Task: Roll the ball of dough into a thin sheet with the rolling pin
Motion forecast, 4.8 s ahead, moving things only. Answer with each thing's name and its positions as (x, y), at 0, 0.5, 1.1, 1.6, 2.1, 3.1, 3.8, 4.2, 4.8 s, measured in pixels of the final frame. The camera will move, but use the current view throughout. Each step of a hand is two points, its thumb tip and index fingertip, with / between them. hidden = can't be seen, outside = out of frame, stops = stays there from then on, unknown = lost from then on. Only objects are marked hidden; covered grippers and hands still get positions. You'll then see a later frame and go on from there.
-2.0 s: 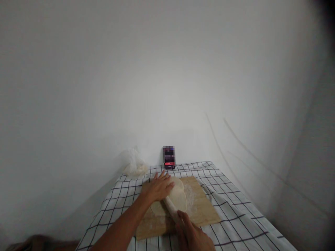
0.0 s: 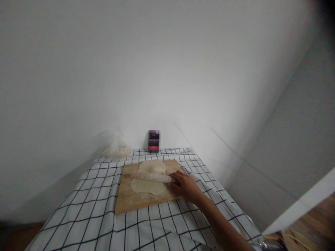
wooden rolling pin: (153, 177) (152, 178) (159, 179) (154, 173) (158, 174) (157, 172) (164, 180) (158, 171) (163, 173)
right hand: (170, 184)/(169, 180) (171, 185)/(169, 179) (167, 172)/(175, 179) (163, 159)/(165, 163) (168, 162)/(163, 160) (164, 159)/(160, 160) (175, 176)/(173, 167) (161, 156)/(160, 159) (170, 163)/(166, 161)

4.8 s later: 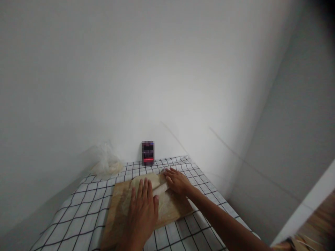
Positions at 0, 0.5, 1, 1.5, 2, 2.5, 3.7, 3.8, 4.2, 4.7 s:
wooden rolling pin: (159, 190) (164, 197) (154, 186) (164, 196) (164, 197) (156, 186) (148, 193) (149, 192) (147, 186) (150, 193)
left hand: (155, 197)/(151, 183) (160, 210)/(159, 191) (151, 190)/(147, 180) (163, 209)/(159, 188) (162, 212)/(160, 191) (150, 181)/(146, 173) (143, 206)/(142, 191) unknown
right hand: (166, 177)/(162, 174) (174, 186)/(171, 179) (156, 169)/(153, 170) (174, 185)/(169, 182) (175, 186)/(173, 178) (162, 170)/(160, 169) (163, 196)/(164, 193) (160, 192)/(163, 191) (158, 175)/(158, 178) (161, 186)/(158, 182)

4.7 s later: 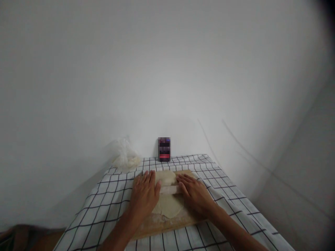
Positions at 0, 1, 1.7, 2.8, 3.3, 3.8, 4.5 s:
wooden rolling pin: (167, 190) (165, 188) (167, 207) (169, 201) (172, 201) (167, 188) (169, 196)
left hand: (159, 183)/(155, 173) (158, 180)/(154, 170) (160, 216)/(160, 195) (166, 213)/(163, 191) unknown
right hand: (180, 184)/(175, 179) (175, 176)/(171, 170) (182, 214)/(177, 194) (180, 197)/(175, 185) (181, 204)/(181, 191) (176, 177)/(175, 175) (179, 188)/(177, 178)

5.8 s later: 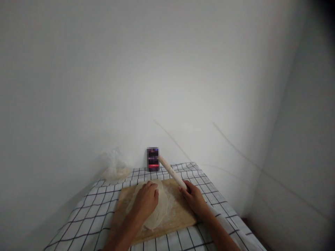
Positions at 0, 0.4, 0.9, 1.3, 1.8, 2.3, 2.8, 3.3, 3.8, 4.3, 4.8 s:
wooden rolling pin: (175, 176) (176, 174) (177, 175) (179, 173) (180, 173) (180, 173) (179, 173) (179, 173) (181, 173) (174, 175) (150, 204)
flattened sheet of dough: (153, 205) (153, 206) (149, 205) (150, 212) (142, 215) (135, 210) (134, 190) (125, 204) (143, 206) (138, 209) (138, 203)
left hand: (156, 190)/(160, 188) (158, 198)/(163, 194) (148, 219)/(150, 218) (163, 200)/(176, 204) (142, 203)/(152, 192) (134, 200)/(138, 193) (122, 175)/(128, 181) (136, 190)/(141, 196) (145, 188)/(148, 187) (136, 193)/(141, 185) (141, 194)/(145, 185)
right hand: (180, 187)/(178, 185) (181, 186)/(179, 185) (181, 186)/(180, 186) (182, 184)/(182, 188) (183, 184)/(182, 187) (183, 185)/(182, 187) (184, 185)/(182, 188) (183, 185)/(181, 186) (184, 184)/(183, 185) (178, 188)/(179, 188) (157, 202)/(169, 207)

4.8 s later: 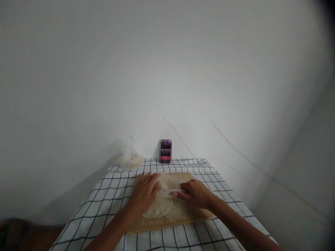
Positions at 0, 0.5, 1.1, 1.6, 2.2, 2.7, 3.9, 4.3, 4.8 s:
wooden rolling pin: (166, 193) (168, 193) (171, 203) (168, 190) (173, 203) (171, 192) (177, 207) (172, 195) (169, 185)
left hand: (158, 183)/(160, 175) (160, 187)/(158, 176) (163, 198)/(160, 181) (160, 183)/(157, 174) (162, 198)/(162, 182) (162, 186)/(160, 176) (170, 220)/(171, 196) (167, 195)/(164, 180) (163, 178)/(158, 170)
right hand: (175, 192)/(185, 198) (180, 183)/(175, 179) (184, 204)/(180, 191) (177, 175)/(174, 172) (187, 210)/(182, 195) (180, 177)/(178, 175) (191, 209)/(188, 191) (182, 184)/(179, 179) (176, 172)/(174, 172)

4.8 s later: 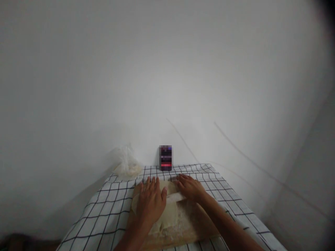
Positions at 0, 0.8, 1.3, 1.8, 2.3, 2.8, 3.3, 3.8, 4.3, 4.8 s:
wooden rolling pin: (171, 198) (178, 227) (167, 198) (167, 199) (167, 201) (168, 201) (168, 201) (171, 200) (167, 197) (167, 198)
left hand: (163, 190)/(158, 180) (177, 250)/(170, 219) (162, 203)/(162, 190) (161, 198)/(157, 185) (162, 199)/(157, 185) (162, 200)/(157, 185) (162, 199)/(157, 185) (160, 197)/(158, 185) (158, 191)/(156, 183) (157, 192)/(154, 183)
right hand: (178, 182)/(176, 182) (191, 230)/(189, 223) (174, 189)/(181, 190) (164, 170)/(163, 164) (157, 166)/(158, 162) (157, 167)/(158, 163) (156, 169)/(158, 166) (182, 183)/(187, 193) (176, 180)/(183, 194) (173, 182)/(172, 180)

